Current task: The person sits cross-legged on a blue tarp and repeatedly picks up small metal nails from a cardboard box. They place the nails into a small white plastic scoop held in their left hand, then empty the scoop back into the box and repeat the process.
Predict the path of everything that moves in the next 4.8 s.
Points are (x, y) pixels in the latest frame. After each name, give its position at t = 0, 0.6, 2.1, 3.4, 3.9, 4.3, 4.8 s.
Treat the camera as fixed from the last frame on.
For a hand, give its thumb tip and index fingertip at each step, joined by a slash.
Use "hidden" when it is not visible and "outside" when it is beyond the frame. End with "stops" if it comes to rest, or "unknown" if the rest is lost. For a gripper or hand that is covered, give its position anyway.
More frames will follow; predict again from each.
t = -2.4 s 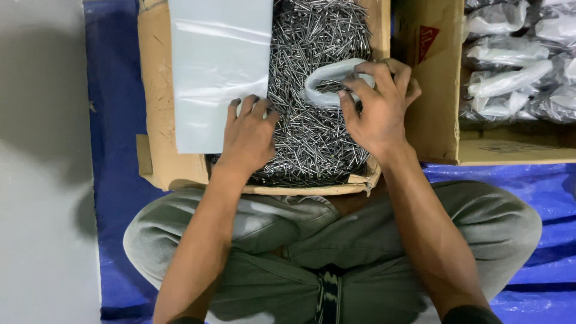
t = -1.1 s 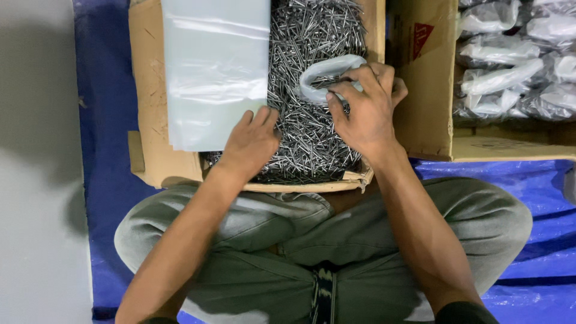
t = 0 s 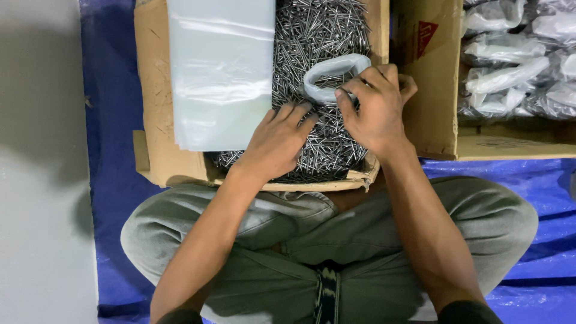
small bunch of metal nails: hidden hidden hidden hidden hidden (305, 132) (326, 134)
left hand: (293, 149)/(314, 119) (299, 144)/(309, 135) (316, 116)/(319, 113) (311, 145)/(313, 127) (315, 140)/(318, 132) (314, 134)/(317, 130) (324, 148)/(328, 145)
right hand: (341, 93)/(346, 94) (337, 96)/(341, 94) (333, 105)/(328, 101) (342, 86)/(350, 71) (346, 101)/(350, 92) (343, 132)/(339, 121) (341, 124)/(339, 118)

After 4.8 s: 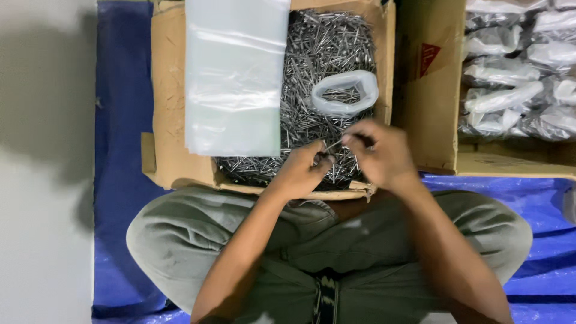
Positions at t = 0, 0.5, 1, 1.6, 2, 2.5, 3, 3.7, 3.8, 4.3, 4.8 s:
small bunch of metal nails: (331, 147) (322, 144) (317, 137) (323, 136) (361, 102) (358, 101) hidden hidden hidden hidden hidden
small bunch of metal nails: hidden hidden hidden hidden hidden hidden (317, 143) (321, 140) (321, 139) (330, 135) (329, 141)
left hand: (329, 160)/(332, 158) (326, 148)/(332, 147) (318, 138)/(322, 134) (318, 135)/(318, 131) (302, 148)/(306, 141) (316, 162)/(315, 151) (313, 148)/(315, 147) (323, 143)/(325, 139) (325, 143)/(328, 139) (321, 134)/(324, 131) (331, 145)/(334, 139)
right hand: (347, 138)/(345, 133) (333, 146)/(333, 133) (334, 145)/(335, 135) (333, 145)/(332, 142) (354, 99)/(358, 95) (360, 106)/(360, 102) (342, 128)/(339, 124) (337, 135)/(333, 130) (337, 136)/(332, 131) (342, 128)/(345, 124) (338, 132)/(336, 120)

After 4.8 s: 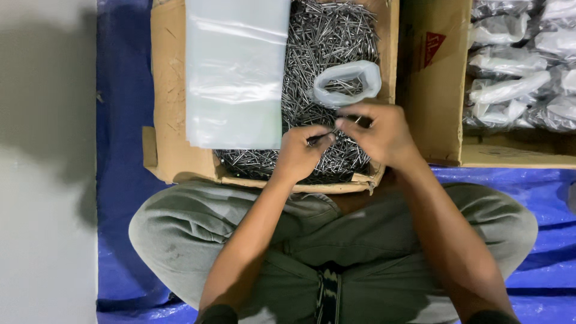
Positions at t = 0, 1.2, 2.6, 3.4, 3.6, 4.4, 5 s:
left hand: (333, 137)/(336, 130) (309, 99)/(317, 93) (338, 156)/(328, 144) (327, 166)/(320, 150) (324, 167)/(322, 152) (322, 148)/(322, 149) (331, 148)/(337, 143)
right hand: (340, 123)/(338, 111) (360, 98)/(346, 98) (369, 120)/(366, 113) (369, 126)/(369, 117) (366, 126)/(367, 117) (352, 137)/(352, 128) (341, 144)/(337, 132)

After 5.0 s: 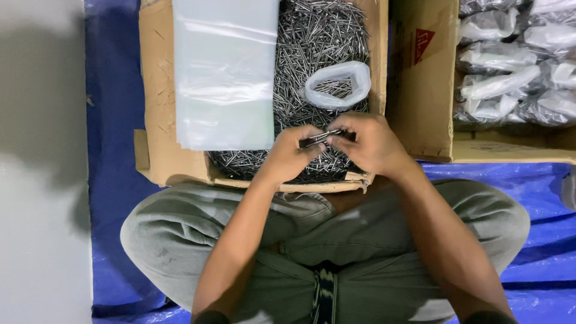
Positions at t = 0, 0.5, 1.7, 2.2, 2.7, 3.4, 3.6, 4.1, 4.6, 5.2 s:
small bunch of metal nails: (322, 137) (322, 126) (316, 141) (311, 137) (315, 134) (310, 130) (311, 127) (315, 127) (314, 124) (332, 87)
left hand: (323, 146)/(329, 140) (313, 124)/(320, 121) (301, 113)/(329, 129) (306, 117)/(314, 110) (309, 118)/(315, 108) (309, 117)/(313, 106) (309, 117)/(313, 102) (313, 117)/(317, 100) (314, 118)/(316, 106) (313, 132)/(323, 120)
right hand: (333, 141)/(328, 130) (335, 120)/(337, 117) (320, 166)/(313, 121) (322, 134)/(328, 125) (321, 134)/(321, 131) (315, 139)/(316, 136) (310, 139)/(311, 136) (317, 133)/(314, 130) (316, 129)/(315, 129) (341, 92)/(344, 83)

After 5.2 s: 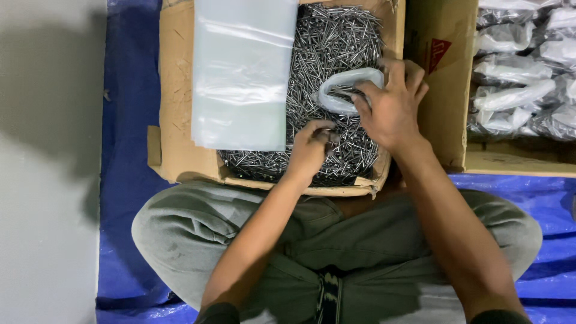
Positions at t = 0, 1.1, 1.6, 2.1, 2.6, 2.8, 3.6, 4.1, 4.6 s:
small bunch of metal nails: hidden hidden hidden (319, 143) (329, 136) (334, 135) (365, 84) (365, 89) hidden
left hand: (326, 136)/(336, 125) (307, 164)/(319, 147) (308, 154)/(309, 152) (313, 149)/(316, 147) (320, 145)/(320, 140) (326, 144)/(327, 139) (309, 158)/(313, 158) (316, 158)/(321, 149) (330, 132)/(328, 125)
right hand: (355, 98)/(359, 89) (362, 103)/(365, 88) (357, 106)/(362, 96) (340, 138)/(335, 133) (343, 140)/(340, 137) (347, 135)/(349, 132) (366, 87)/(372, 85) (363, 91)/(369, 85) (340, 129)/(339, 125)

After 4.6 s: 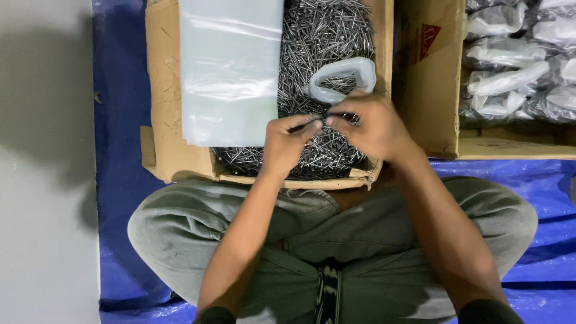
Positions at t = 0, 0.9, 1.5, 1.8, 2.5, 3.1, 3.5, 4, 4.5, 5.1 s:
left hand: (321, 124)/(319, 118) (329, 125)/(324, 109) (324, 123)/(324, 109) (313, 100)/(331, 87) (300, 103)/(316, 88) (300, 96)/(312, 87) (327, 143)/(315, 118) (315, 146)/(329, 130) (329, 148)/(329, 115) (327, 146)/(323, 120)
right hand: (330, 120)/(329, 116) (362, 90)/(367, 86) (367, 80)/(370, 76) (366, 113)/(363, 88) (357, 108)/(361, 103) (336, 113)/(342, 90) (341, 103)/(351, 78) (345, 102)/(355, 79) stops

